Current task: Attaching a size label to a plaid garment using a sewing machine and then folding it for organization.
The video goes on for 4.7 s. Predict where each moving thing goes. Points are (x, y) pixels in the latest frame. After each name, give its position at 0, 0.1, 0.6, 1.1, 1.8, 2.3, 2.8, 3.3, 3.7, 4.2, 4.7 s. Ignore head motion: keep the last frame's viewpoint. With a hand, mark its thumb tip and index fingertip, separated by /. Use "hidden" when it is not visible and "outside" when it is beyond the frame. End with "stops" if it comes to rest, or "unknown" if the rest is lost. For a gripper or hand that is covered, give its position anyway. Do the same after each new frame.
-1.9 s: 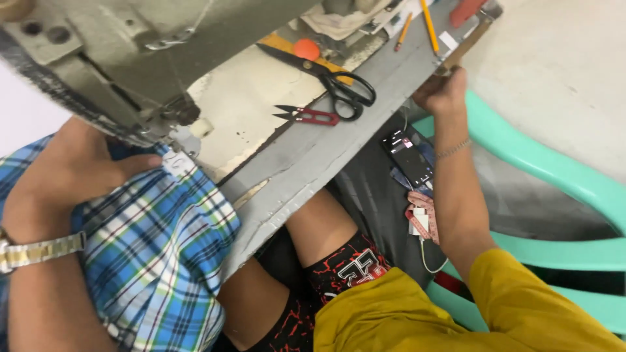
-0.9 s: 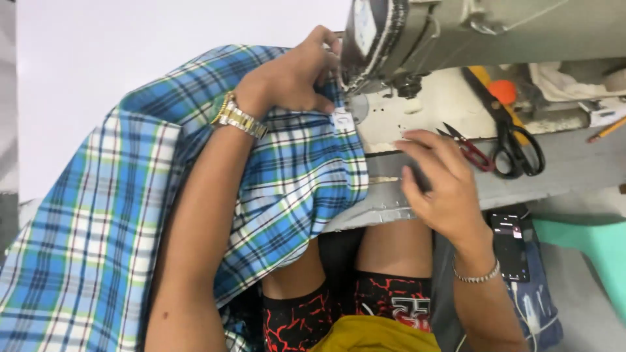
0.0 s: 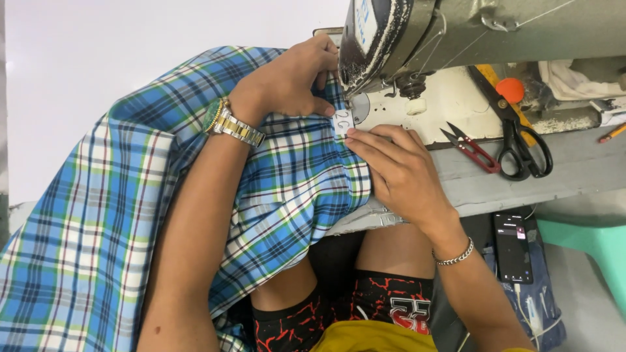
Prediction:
blue plaid garment: (171, 191) (169, 191) (170, 192) (167, 211) (190, 177) (198, 161) (191, 173) (191, 168) (189, 171) (176, 177) (175, 185)
white size label: (342, 122) (343, 122) (342, 122) (341, 126) (342, 120) (351, 110) (347, 115) (346, 116) (344, 117) (340, 121) (337, 118)
left hand: (337, 115)/(323, 91) (336, 115)/(323, 91) (336, 115)/(322, 91) (336, 116)/(338, 85) (337, 110)/(336, 88) (350, 96)/(360, 58) (342, 105)/(339, 88) (342, 108)/(339, 89) (341, 108)/(334, 89) (336, 111)/(333, 90) (332, 109)/(332, 86)
right hand: (368, 153)/(346, 141) (369, 154)/(347, 140) (370, 154)/(348, 139) (369, 166)/(344, 143) (366, 144)/(351, 133) (370, 138)/(358, 122) (368, 140)/(356, 124) (368, 141)/(355, 129) (368, 141)/(352, 128) (365, 146)/(345, 137) (365, 150)/(345, 138)

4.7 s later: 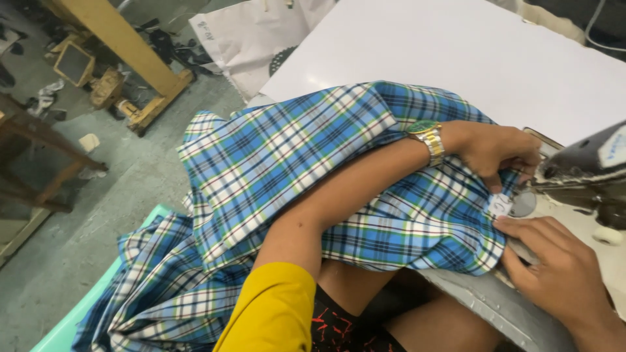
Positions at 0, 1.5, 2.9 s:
blue plaid garment: (337, 156) (358, 152) (359, 150)
left hand: (498, 196)/(517, 180) (492, 200)/(496, 171) (496, 198)/(501, 167)

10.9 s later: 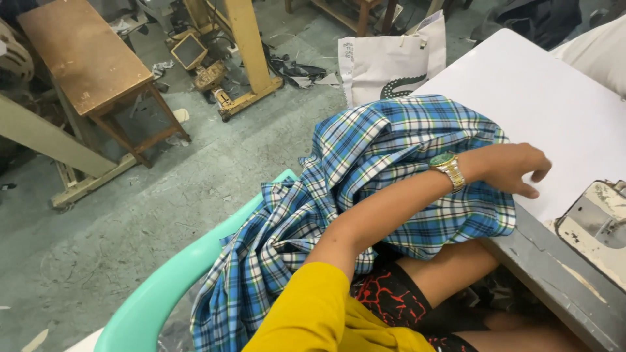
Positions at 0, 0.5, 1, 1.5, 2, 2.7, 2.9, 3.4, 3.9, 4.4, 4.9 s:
blue plaid garment: (401, 161) (396, 155) (393, 155) (391, 154) (382, 160) (373, 164) (370, 161) (389, 178) (396, 175) (390, 187) (382, 163)
red thread snips: hidden hidden (408, 350) (532, 238) (513, 220) (502, 224) hidden hidden hidden hidden hidden
left hand: (538, 198)/(532, 183) (527, 208)/(507, 191) (543, 205)/(510, 196) (534, 190)/(513, 194) (541, 188)/(516, 193) (541, 192)/(509, 193) (512, 189)/(509, 187) (92, 117)/(95, 100) (61, 150)/(75, 119) (525, 161)/(532, 155) (531, 189)/(508, 194)

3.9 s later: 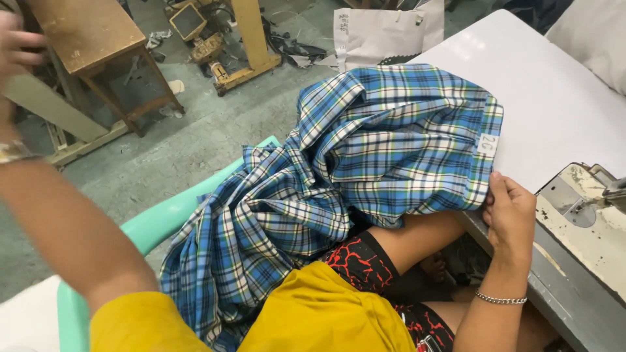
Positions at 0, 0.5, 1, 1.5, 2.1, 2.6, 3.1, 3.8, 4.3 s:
blue plaid garment: (386, 147) (380, 159) (374, 134) (373, 130) (370, 128) (374, 124) (374, 126) (371, 123) (395, 160)
left hand: (42, 72)/(57, 44) (512, 129)/(520, 124) (517, 164)/(495, 169) (519, 171)/(497, 175) (495, 170)/(496, 171) (480, 166)/(491, 173) (486, 162)/(490, 170) (480, 162)/(499, 171) (480, 163)/(505, 175)
right hand: (495, 172)/(490, 197) (491, 177)/(480, 184) (488, 179)/(480, 184) (487, 182)/(479, 187) (491, 178)/(482, 203) (491, 181)/(482, 189) (492, 183)/(483, 190) (492, 184)/(484, 189) (493, 175)/(480, 196)

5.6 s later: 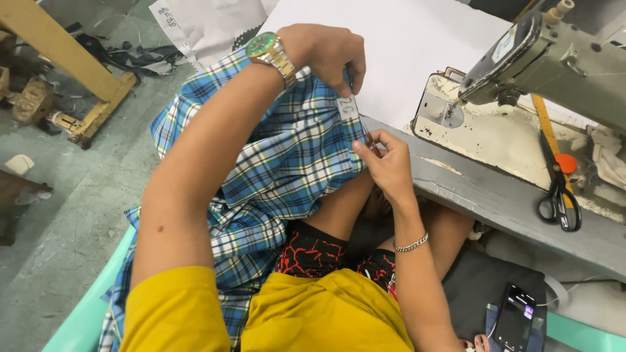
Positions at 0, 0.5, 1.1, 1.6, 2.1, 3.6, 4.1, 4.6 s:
blue plaid garment: (274, 156) (242, 205) (269, 270) (258, 297) (264, 292) (274, 282) (247, 261) (246, 261)
red thread snips: (373, 145) (429, 198) (482, 268) (409, 293) (417, 286) (417, 272) (423, 323) (406, 323)
white size label: (347, 108) (345, 162) (382, 248) (384, 272) (389, 270) (393, 269) (376, 322) (368, 327)
left hand: (347, 96)/(353, 92) (330, 154)/(320, 150) (367, 227)/(350, 234) (395, 244)/(374, 247) (405, 237)/(381, 237) (411, 232)/(379, 228) (392, 297)/(370, 295) (389, 301)/(365, 303)
right hand: (353, 141)/(361, 149) (402, 191)/(405, 187) (454, 248)/(468, 240) (386, 285)/(401, 272) (393, 292)/(413, 267) (396, 266)/(410, 263) (402, 322)/(401, 311) (379, 328)/(383, 319)

